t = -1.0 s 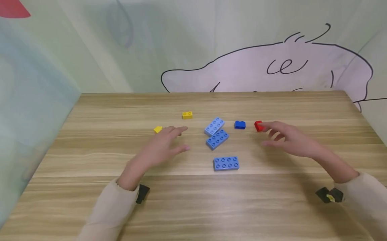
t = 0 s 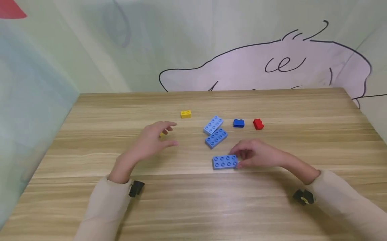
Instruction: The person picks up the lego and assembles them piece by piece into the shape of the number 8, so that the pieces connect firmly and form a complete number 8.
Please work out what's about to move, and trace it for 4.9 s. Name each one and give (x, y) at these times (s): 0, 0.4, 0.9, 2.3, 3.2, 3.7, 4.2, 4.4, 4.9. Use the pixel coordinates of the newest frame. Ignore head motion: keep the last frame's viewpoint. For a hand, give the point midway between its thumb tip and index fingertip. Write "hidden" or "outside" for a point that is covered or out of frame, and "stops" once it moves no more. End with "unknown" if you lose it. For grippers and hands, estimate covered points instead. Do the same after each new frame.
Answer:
small yellow brick: (161, 134) (161, 134) (158, 131) (174, 134) (212, 154) (216, 158) stops
left hand: (170, 134) (152, 125) (151, 126) (168, 134) (205, 155) (210, 158) stops

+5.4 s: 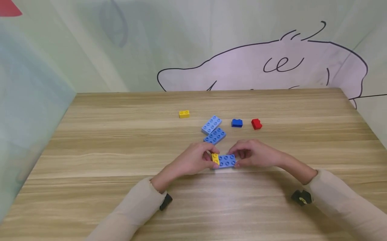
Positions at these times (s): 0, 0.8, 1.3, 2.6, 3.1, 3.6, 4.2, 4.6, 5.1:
small red brick: (256, 124) (256, 124) (256, 124) (256, 124) (256, 124) (256, 124) (257, 125) (257, 130) (247, 142)
right hand: (224, 160) (224, 160) (223, 160) (235, 145) (251, 126) (250, 124) (250, 126) (250, 131) (240, 143)

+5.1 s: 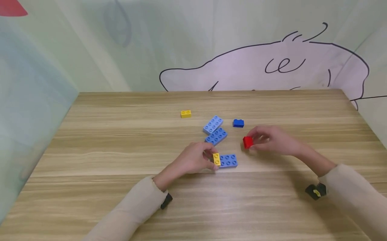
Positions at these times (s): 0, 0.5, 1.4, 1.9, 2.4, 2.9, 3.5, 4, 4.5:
small red brick: (248, 142) (239, 153) (236, 157) stops
right hand: (241, 143) (230, 155) (225, 159) stops

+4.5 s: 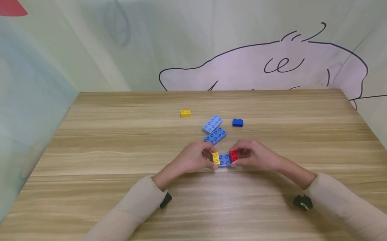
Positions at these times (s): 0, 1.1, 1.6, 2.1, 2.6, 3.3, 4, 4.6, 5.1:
long blue eight-stud brick: (215, 136) (215, 136) (215, 136) (215, 136) (216, 137) (227, 139) (234, 151) (227, 156) (226, 155)
right hand: (222, 159) (223, 154) (221, 137) (214, 133) (214, 135) (226, 140) (232, 151) (226, 155) (225, 155)

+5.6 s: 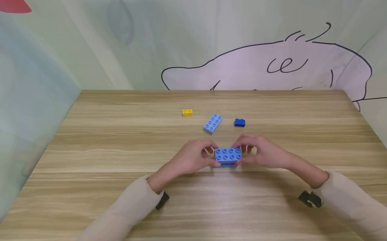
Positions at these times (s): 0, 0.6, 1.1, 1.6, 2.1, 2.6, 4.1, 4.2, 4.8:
right hand: (226, 155) (226, 156) (226, 156) (227, 157) (230, 144) (235, 123) (233, 125) stops

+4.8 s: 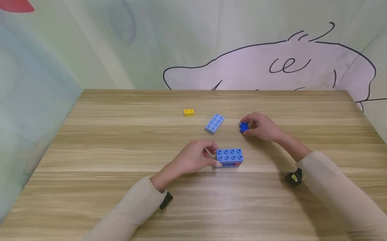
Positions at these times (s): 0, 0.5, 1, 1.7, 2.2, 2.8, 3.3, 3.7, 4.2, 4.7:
small dark blue brick: (244, 127) (246, 132) (246, 148) (242, 151) stops
right hand: (234, 127) (238, 133) (238, 147) (236, 151) stops

